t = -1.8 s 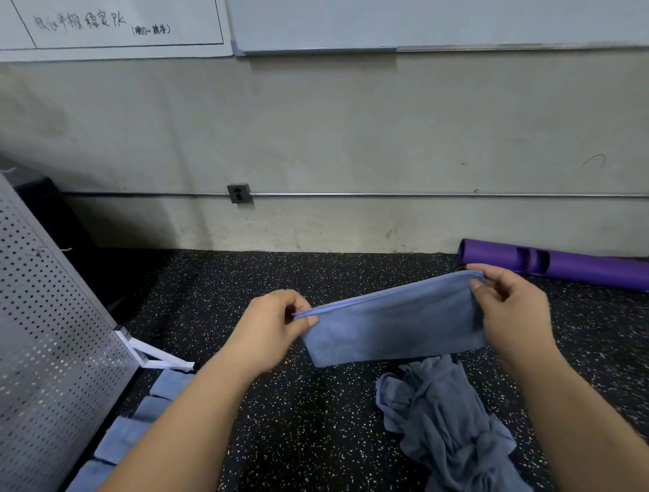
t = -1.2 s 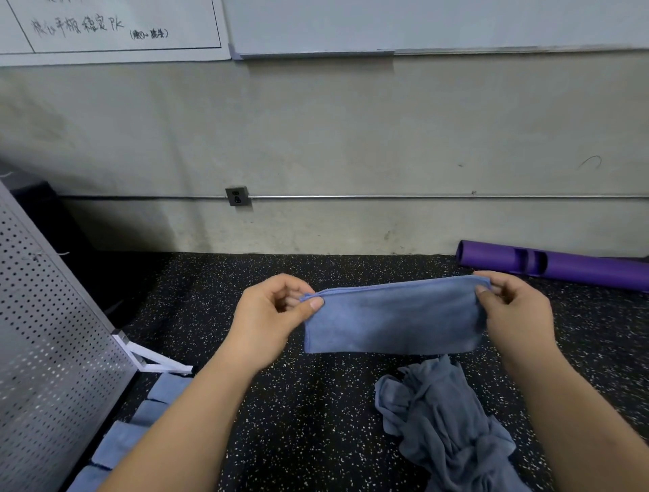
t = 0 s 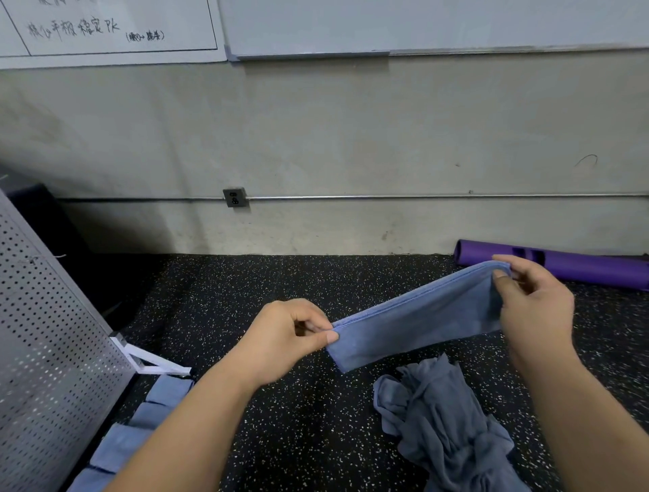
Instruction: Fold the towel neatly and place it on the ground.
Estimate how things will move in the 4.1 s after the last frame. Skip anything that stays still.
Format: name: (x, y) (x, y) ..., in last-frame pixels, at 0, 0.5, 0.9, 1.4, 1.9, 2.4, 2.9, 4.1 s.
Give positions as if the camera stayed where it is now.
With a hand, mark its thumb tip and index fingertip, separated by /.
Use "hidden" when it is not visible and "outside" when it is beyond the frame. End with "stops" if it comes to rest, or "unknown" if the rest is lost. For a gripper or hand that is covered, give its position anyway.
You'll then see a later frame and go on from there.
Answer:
blue towel: (421, 318) (416, 316) (395, 310) (374, 311) (368, 309) (375, 323) (374, 311) (375, 314)
left hand: (335, 338)/(333, 336) (327, 320)/(327, 319) (306, 298)/(305, 289) (279, 294)/(283, 276) (277, 289)/(277, 290) (290, 286)/(292, 283) (282, 284)/(287, 283) (289, 315)/(293, 286)
right hand: (499, 273)/(496, 257) (498, 271)/(497, 255) (488, 276)/(481, 264) (464, 276)/(458, 265) (454, 284)/(453, 276) (449, 283)/(449, 280) (460, 277)/(458, 277) (454, 303)/(448, 281)

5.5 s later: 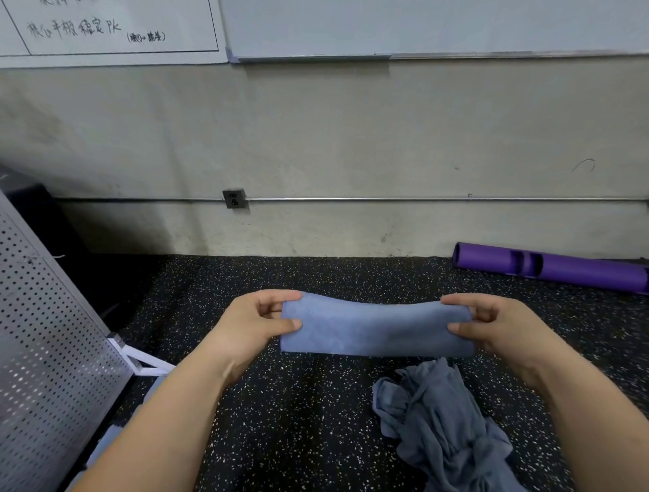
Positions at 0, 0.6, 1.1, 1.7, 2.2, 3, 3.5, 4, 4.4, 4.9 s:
blue towel: (375, 329) (373, 311) (382, 318) (384, 352) (373, 355) (365, 346) (370, 357) (357, 333) (383, 345) (380, 350)
left hand: (299, 327)/(301, 299) (283, 294)/(290, 298) (304, 323)/(304, 298) (373, 351)/(368, 299) (368, 301)/(375, 286) (355, 296)/(349, 282) (351, 291)/(348, 277) (342, 287)/(327, 261) (368, 324)/(368, 280) (370, 329)/(362, 277)
right hand: (454, 334)/(444, 305) (454, 300)/(444, 301) (463, 292)/(455, 280) (378, 317)/(384, 287) (383, 292)/(399, 280) (383, 290)/(388, 291) (380, 293)/(390, 291) (369, 315)/(381, 253) (395, 289)/(394, 259) (389, 309)/(381, 280)

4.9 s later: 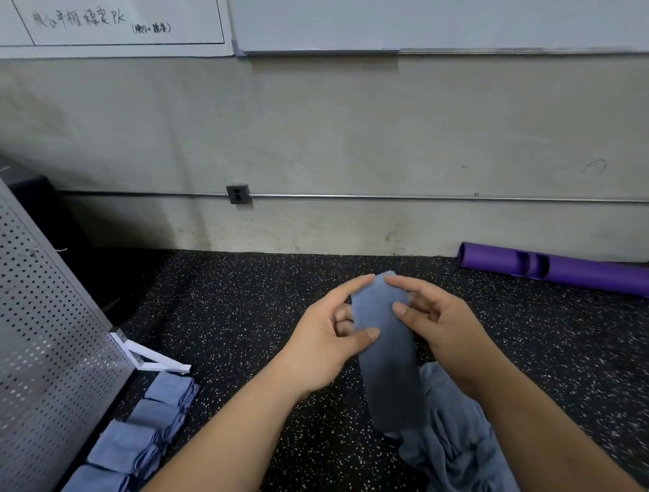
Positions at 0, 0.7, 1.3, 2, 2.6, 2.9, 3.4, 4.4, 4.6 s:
blue towel: (387, 352) (377, 352) (372, 344) (366, 323) (367, 312) (365, 311) (367, 304) (347, 321) (351, 330)
left hand: (377, 331)/(370, 277) (369, 342)/(362, 291) (373, 339)/(366, 294) (364, 316)/(351, 306) (349, 296)/(367, 296) (339, 290)/(363, 289) (350, 301)/(356, 287) (340, 305)/(335, 307) (345, 303)/(345, 316)
right hand: (397, 310)/(389, 281) (387, 341)/(378, 293) (388, 318)/(380, 300) (376, 321)/(385, 284) (377, 314)/(388, 269) (376, 312)/(391, 266) (359, 339)/(376, 310) (367, 351)/(359, 319) (373, 336)/(362, 320)

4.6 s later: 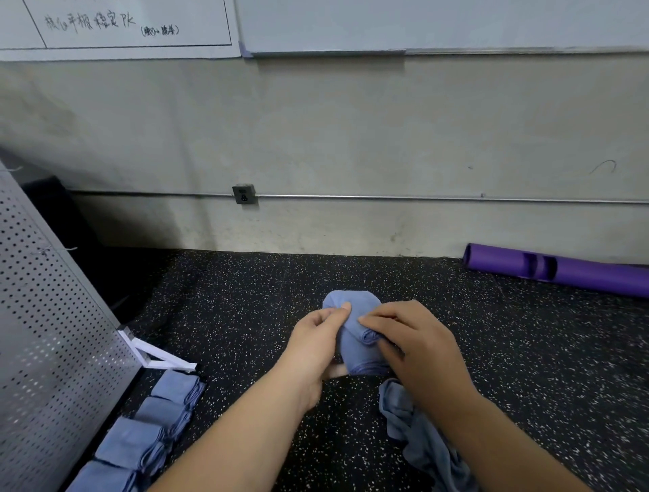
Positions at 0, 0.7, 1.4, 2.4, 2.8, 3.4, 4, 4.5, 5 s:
blue towel: (357, 331) (363, 316) (362, 318) (152, 411) (149, 410) (149, 402) (153, 410) stops
left hand: (350, 303)/(350, 316) (354, 315)/(343, 291) (348, 307)/(341, 273) (141, 432)/(128, 378) (148, 413)/(113, 395) (143, 439)/(113, 425) (145, 433)/(110, 426) (150, 441)/(119, 427) (209, 413)/(185, 401)
right hand: (379, 337)/(367, 320) (385, 313)/(382, 288) (377, 308)/(387, 261) (150, 417)/(136, 387) (163, 410)/(145, 394) (161, 395)/(138, 389) (163, 402)/(143, 395) (154, 419)/(144, 405) (223, 398)/(220, 374)

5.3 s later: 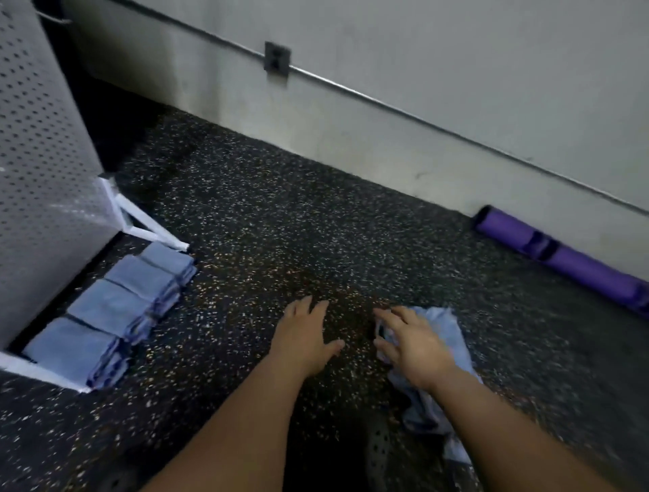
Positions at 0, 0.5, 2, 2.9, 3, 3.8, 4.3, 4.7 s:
blue towel: (446, 340) (446, 340) (524, 374) (442, 374) (447, 371) (466, 320) (459, 329) (436, 283)
left hand: (344, 338)/(324, 295) (412, 386)/(398, 334) (500, 357)/(496, 294) (497, 306)/(497, 247) (495, 290)/(532, 224) (554, 249)/(547, 253) (531, 243)/(534, 252) (463, 137)/(453, 160)
right hand: (375, 339)/(377, 309) (461, 386)/(468, 358) (588, 340)/(576, 305) (566, 297)/(589, 261) (543, 298)/(556, 263) (529, 270)/(542, 278) (499, 292)/(506, 291) (521, 291)/(517, 288)

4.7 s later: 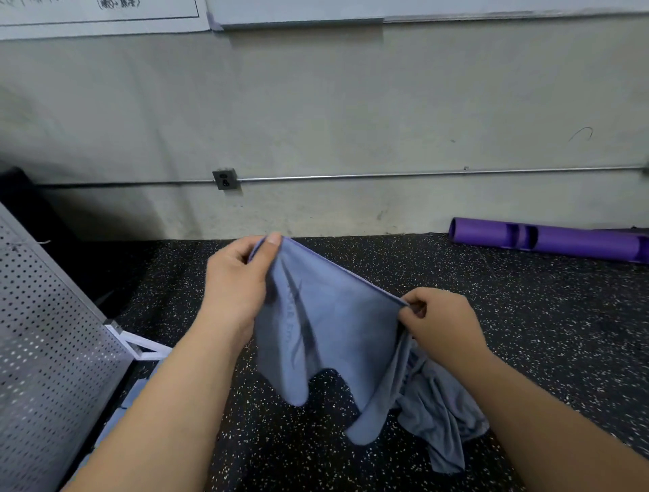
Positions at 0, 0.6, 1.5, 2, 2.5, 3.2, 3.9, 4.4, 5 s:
blue towel: (335, 330) (365, 320) (375, 342) (352, 325) (388, 364) (363, 336) (390, 369) (378, 342) (355, 329)
left hand: (275, 235)/(281, 248) (312, 268)/(318, 272) (349, 281)/(354, 284) (282, 257)/(288, 258) (333, 284)/(334, 279) (365, 294)/(362, 276) (365, 293)/(368, 279) (364, 288)/(371, 275) (309, 255)/(318, 245)
right hand: (405, 312)/(400, 311) (408, 277)/(414, 304) (409, 310)/(406, 316) (432, 300)/(430, 313) (407, 290)/(409, 287) (397, 296)/(398, 294) (386, 286)/(392, 288) (389, 286)/(394, 289) (399, 320)/(409, 311)

